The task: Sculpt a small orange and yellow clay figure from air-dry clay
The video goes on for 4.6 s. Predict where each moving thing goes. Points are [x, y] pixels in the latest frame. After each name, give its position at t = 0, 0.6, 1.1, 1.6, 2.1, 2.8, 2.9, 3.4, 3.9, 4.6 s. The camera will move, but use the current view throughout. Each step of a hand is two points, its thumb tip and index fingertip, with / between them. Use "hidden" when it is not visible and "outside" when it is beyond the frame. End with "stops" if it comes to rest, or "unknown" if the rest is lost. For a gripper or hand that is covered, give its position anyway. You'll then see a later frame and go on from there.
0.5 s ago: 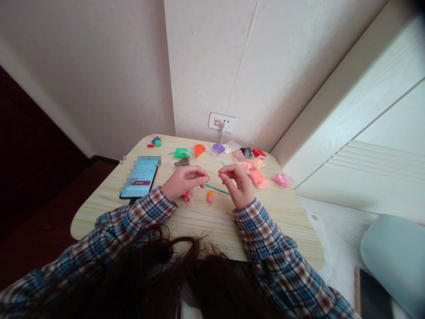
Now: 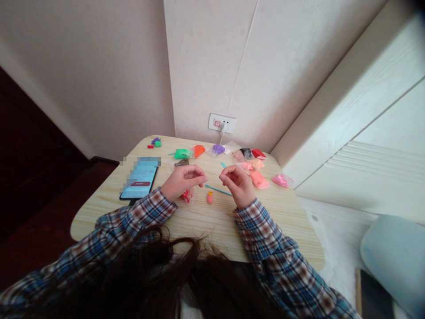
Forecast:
left hand: [210, 180]/[204, 180] [209, 177]/[206, 182] [209, 177]/[203, 183] [209, 178]/[203, 183] [211, 181]/[206, 189] [211, 181]/[208, 181] [210, 180]/[208, 180] [207, 175]/[208, 176] stops
right hand: [219, 175]/[222, 176] [219, 175]/[220, 181] [220, 175]/[220, 185] [218, 176]/[218, 186] [218, 177]/[219, 183] [223, 174]/[218, 182] [225, 173]/[218, 180] [224, 167]/[207, 179] [229, 166]/[207, 172] [215, 181]/[207, 178]

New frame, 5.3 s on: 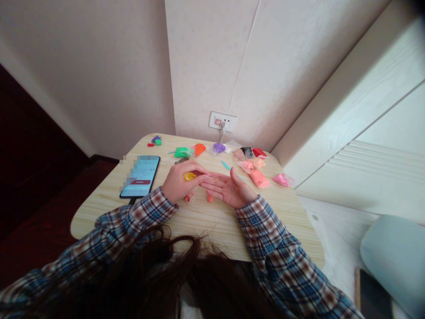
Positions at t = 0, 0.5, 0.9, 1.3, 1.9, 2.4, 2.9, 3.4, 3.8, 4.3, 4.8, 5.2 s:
left hand: [209, 175]/[208, 177] [218, 188]/[215, 186] [220, 194]/[216, 192] [220, 196]/[214, 193] [218, 191]/[216, 192] [199, 166]/[203, 170] [205, 174]/[202, 177] [207, 180]/[208, 182] [208, 180]/[207, 184] [209, 181]/[208, 183] [210, 185]/[209, 187] [213, 198]/[212, 200]
right hand: [229, 166]/[206, 174] [223, 167]/[193, 180] [220, 176]/[189, 186] [216, 178]/[188, 186] [215, 176]/[192, 185] [218, 172]/[202, 176] [224, 170]/[225, 191] [216, 178]/[214, 186] [221, 176]/[226, 184] [216, 180]/[217, 185] [216, 181]/[217, 183] [217, 178]/[221, 182]

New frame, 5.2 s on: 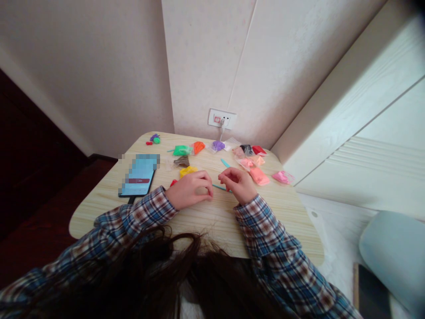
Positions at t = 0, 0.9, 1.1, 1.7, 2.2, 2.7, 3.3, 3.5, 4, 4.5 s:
small orange and yellow clay figure: hidden hidden hidden [213, 185] [209, 176] [209, 174] [211, 177] [211, 178] [210, 178] [208, 179]
left hand: [213, 196]/[212, 198] [208, 194]/[207, 198] [208, 194]/[209, 197] [211, 188]/[212, 190] [210, 177]/[205, 177] [209, 175]/[205, 175] stops
right hand: [217, 175]/[220, 180] [213, 179]/[217, 182] [214, 180]/[215, 183] [213, 181]/[214, 185] [212, 186]/[208, 186] [213, 186]/[208, 187] [219, 175]/[216, 177] [226, 170]/[222, 180] [217, 176]/[217, 178] [213, 180]/[214, 180]

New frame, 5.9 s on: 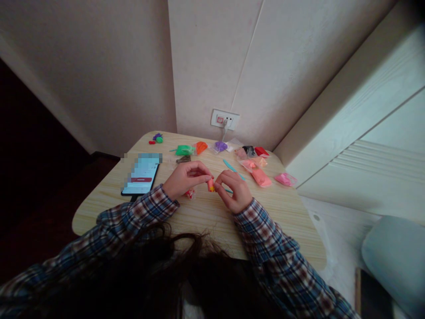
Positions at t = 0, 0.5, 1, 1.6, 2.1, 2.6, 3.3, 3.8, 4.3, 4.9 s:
small orange and yellow clay figure: [211, 184] [211, 185] [212, 184] [212, 184] [212, 184] [212, 184] [212, 182] [216, 177] stops
right hand: [214, 185]/[215, 192] [214, 182]/[215, 190] [215, 181]/[212, 188] [214, 182]/[212, 190] [214, 183]/[213, 189] [216, 181]/[213, 188] [211, 190]/[211, 185] [214, 186]/[216, 181] stops

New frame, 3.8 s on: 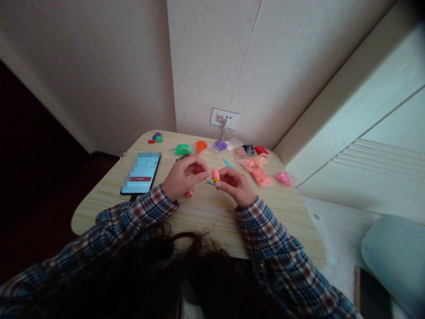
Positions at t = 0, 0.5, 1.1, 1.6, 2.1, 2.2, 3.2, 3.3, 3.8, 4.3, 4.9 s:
small orange and yellow clay figure: [216, 176] [215, 176] [217, 176] [216, 177] [215, 179] [215, 179] [215, 178] [216, 176] [214, 177] [211, 173] [201, 161]
left hand: [211, 174]/[205, 172] [209, 175]/[207, 182] [212, 179]/[212, 179] [214, 180]/[210, 181] [215, 185]/[210, 182] [215, 186]/[210, 182] [213, 188]/[211, 175] [213, 185]/[213, 173] [213, 176]/[209, 176] [211, 176]/[215, 171] [200, 163]/[201, 158]
right hand: [213, 185]/[216, 180] [213, 185]/[215, 180] [215, 184]/[215, 179] [212, 186]/[215, 180] [211, 187]/[214, 181] [210, 188]/[214, 182] [213, 186]/[212, 182] [215, 184]/[212, 181] [215, 181]/[215, 179] [240, 172]/[239, 172] [227, 187]/[226, 185]

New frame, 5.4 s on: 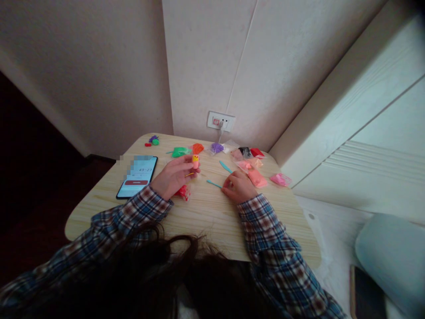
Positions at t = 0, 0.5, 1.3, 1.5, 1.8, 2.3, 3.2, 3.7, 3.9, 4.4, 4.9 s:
small orange and yellow clay figure: [195, 162] [200, 167] [209, 187] [209, 184] [210, 182] [211, 188] [216, 190] stops
thin teal sculpting tool: [218, 186] [217, 183] [219, 170] [220, 176] [220, 176] [212, 179] [217, 171] [217, 174] [217, 176] [215, 179] [215, 179]
bag of yellow clay: [186, 170] [186, 170] [186, 170] [186, 170] [188, 171] [189, 174] [191, 167] [197, 172] stops
left hand: [195, 165]/[196, 160] [200, 170]/[201, 164] [210, 191]/[212, 184] [210, 190]/[211, 183] [207, 184]/[210, 177] [189, 177]/[194, 164] [200, 172]/[196, 158] [202, 172]/[199, 161] [202, 175]/[199, 162] stops
right hand: [224, 188]/[225, 188] [220, 187]/[222, 188] [223, 176]/[214, 176] [211, 189]/[207, 178] [210, 188]/[210, 174] [210, 192]/[210, 185] [224, 173]/[219, 178] [223, 178]/[216, 181] [223, 180]/[215, 183] [220, 184]/[214, 185] [220, 185]/[214, 187]

